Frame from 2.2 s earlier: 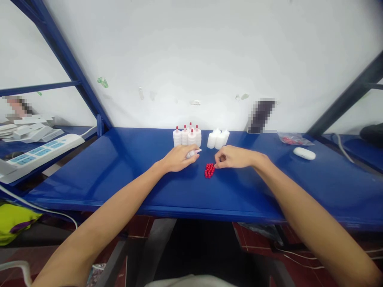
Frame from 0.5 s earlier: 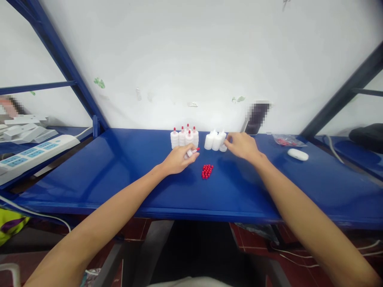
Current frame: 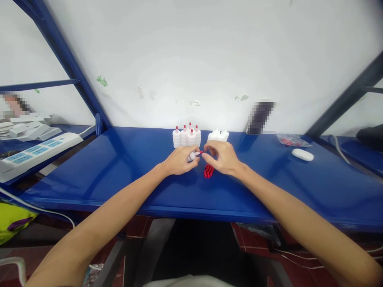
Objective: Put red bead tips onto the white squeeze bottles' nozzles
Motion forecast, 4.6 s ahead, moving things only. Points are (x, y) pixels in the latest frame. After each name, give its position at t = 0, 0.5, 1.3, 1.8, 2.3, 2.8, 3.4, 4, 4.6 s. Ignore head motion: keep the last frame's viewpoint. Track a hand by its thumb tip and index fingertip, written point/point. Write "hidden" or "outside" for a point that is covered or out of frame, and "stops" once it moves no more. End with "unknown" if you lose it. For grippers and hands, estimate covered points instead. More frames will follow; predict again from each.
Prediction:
white squeeze bottle: (192, 156) (192, 156) (192, 156) (194, 157) (229, 134) (227, 136) hidden hidden hidden
red bead tip: (200, 152) (206, 157) (213, 164) hidden hidden hidden hidden hidden hidden
red bead tip: hidden hidden hidden hidden (198, 153) (201, 150) (207, 156) (212, 162) hidden
right hand: (203, 155)/(207, 155) (204, 151)/(211, 159) (218, 167)/(219, 166) (211, 159)/(216, 161) (232, 132)/(231, 134) (228, 134)/(229, 139) (209, 147)/(217, 156) (211, 160)/(217, 161) (210, 155)/(212, 161)

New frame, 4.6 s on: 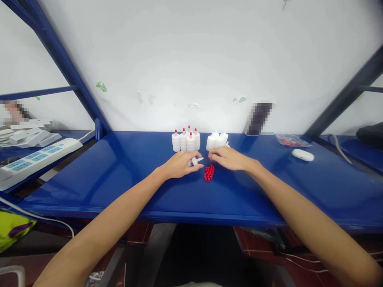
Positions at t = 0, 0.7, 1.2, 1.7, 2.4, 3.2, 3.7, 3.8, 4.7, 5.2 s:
white squeeze bottle: (194, 161) (230, 136) (229, 140) hidden hidden hidden hidden hidden hidden hidden
white squeeze bottle: hidden hidden (193, 157) (193, 160) (192, 160) (192, 161) (193, 159) (203, 151) (226, 145) (226, 145)
red bead tip: hidden (194, 156) (200, 153) hidden hidden (211, 166) hidden hidden hidden hidden
left hand: (203, 166)/(201, 159) (192, 156)/(196, 157) (202, 161)/(205, 153) (201, 163)/(202, 160) (198, 161)/(200, 161) (202, 162)/(192, 167) (197, 154)/(199, 157) (195, 152)/(199, 153) (198, 157)/(198, 160) (199, 159)/(199, 154)
right hand: (210, 157)/(212, 164) (236, 134)/(239, 140) (230, 138)/(233, 145) (198, 158)/(203, 161) (212, 158)/(214, 159) (212, 167)/(210, 168) (200, 158)/(202, 163) (210, 149)/(212, 155) (231, 138)/(235, 143) (231, 136)/(233, 141)

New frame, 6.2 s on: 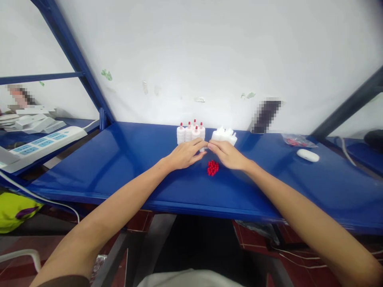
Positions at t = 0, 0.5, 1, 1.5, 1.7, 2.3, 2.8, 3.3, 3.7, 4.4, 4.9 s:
white squeeze bottle: (202, 149) (196, 150) (196, 152) (214, 140) (232, 141) (231, 140) (230, 142) hidden hidden hidden hidden
white squeeze bottle: (196, 135) (196, 135) (196, 135) (196, 135) (196, 135) (196, 137) (194, 140) (199, 147) (198, 150) stops
red bead tip: (211, 152) (213, 157) (215, 161) hidden hidden hidden hidden hidden hidden hidden hidden
red bead tip: (196, 128) (196, 128) (196, 128) (196, 128) (196, 128) (197, 132) (196, 134) (207, 142) (210, 148) (215, 156) (215, 159)
left hand: (202, 152)/(208, 148) (201, 153)/(203, 149) (202, 155)/(204, 149) (203, 148)/(200, 129) (197, 141)/(194, 125) (198, 140)/(195, 134) (199, 140)/(196, 136) (206, 147)/(205, 146) (204, 153)/(204, 151) (205, 152)/(203, 148) (206, 155)/(206, 149)
right hand: (209, 144)/(215, 153) (217, 157)/(221, 159) (216, 156)/(219, 163) (220, 136)/(220, 142) (242, 126)/(241, 131) (235, 130)/(238, 136) (228, 132)/(232, 138) (211, 143)/(212, 147) (204, 148)/(208, 152) (217, 157)/(214, 157) (219, 159)/(213, 161)

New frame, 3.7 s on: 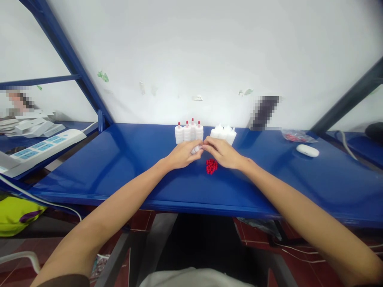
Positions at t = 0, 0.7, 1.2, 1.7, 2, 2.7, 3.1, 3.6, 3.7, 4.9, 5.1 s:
white squeeze bottle: (196, 149) (194, 147) (196, 150) (197, 150) (209, 143) (212, 144) hidden hidden hidden hidden hidden
red bead tip: (208, 146) (213, 155) (214, 157) hidden hidden hidden hidden hidden hidden hidden hidden
red bead tip: hidden hidden hidden hidden (202, 146) (200, 146) (202, 148) hidden hidden (210, 152) hidden
left hand: (203, 151)/(203, 150) (203, 151)/(201, 147) (205, 153)/(204, 147) (206, 155)/(205, 147) (205, 154)/(203, 145) (203, 151)/(195, 152) (202, 152)/(198, 152) (200, 153)/(202, 151) (200, 153)/(204, 149) (201, 151)/(202, 138) (202, 153)/(205, 142)
right hand: (203, 146)/(206, 151) (216, 155)/(213, 156) (217, 157)/(212, 159) (209, 149)/(208, 153) (213, 141)/(214, 146) (214, 145)/(215, 147) (206, 145)/(206, 148) (202, 150)/(203, 153) (203, 148)/(205, 152) (212, 153)/(209, 154) (204, 148)/(204, 151)

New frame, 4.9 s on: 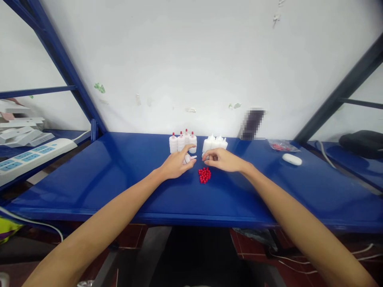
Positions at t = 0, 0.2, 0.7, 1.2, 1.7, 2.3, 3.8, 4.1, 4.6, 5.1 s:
white squeeze bottle: (187, 159) (189, 161) (206, 151) (206, 151) hidden hidden hidden hidden hidden hidden
white squeeze bottle: hidden hidden hidden (187, 160) (190, 162) (191, 162) (190, 162) (198, 152) (206, 152) hidden
left hand: (195, 161)/(196, 148) (196, 163)/(199, 152) (191, 156)/(188, 163) (188, 160)/(188, 166) (199, 166)/(201, 161) (196, 162)/(197, 163) (195, 164)/(193, 166) (195, 159)/(195, 160) (192, 160)/(194, 164) (201, 167)/(200, 159)
right hand: (206, 163)/(203, 164) (198, 158)/(198, 161) (211, 147)/(209, 148) (207, 150)/(207, 151) (197, 158)/(202, 161) (200, 153)/(208, 162) (201, 159)/(206, 166) (205, 151)/(207, 156) (211, 148)/(212, 149) (196, 160)/(201, 161)

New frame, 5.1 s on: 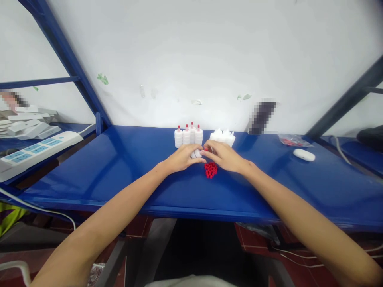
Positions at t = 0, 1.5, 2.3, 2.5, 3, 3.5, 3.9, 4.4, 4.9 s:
white squeeze bottle: (196, 154) (199, 152) (212, 145) stops
white squeeze bottle: hidden hidden (196, 148) (198, 149) (199, 151) (196, 154) (196, 153) (206, 145) (221, 142)
red bead tip: hidden hidden (203, 145) (204, 146) (209, 152) (213, 159) (216, 163) hidden hidden
left hand: (207, 161)/(206, 153) (207, 156)/(209, 141) (202, 152)/(204, 145) (204, 153)/(208, 146) (200, 153)/(209, 149) (203, 157)/(200, 154) (204, 158)/(200, 155) (199, 147)/(194, 146) (181, 134)/(179, 125)
right hand: (203, 154)/(207, 155) (204, 151)/(208, 156) (216, 139)/(218, 140) (211, 142)/(213, 143) (210, 143)/(214, 153) (218, 164)/(220, 163) (218, 163)/(218, 166) (210, 142)/(211, 148) (220, 135)/(220, 134)

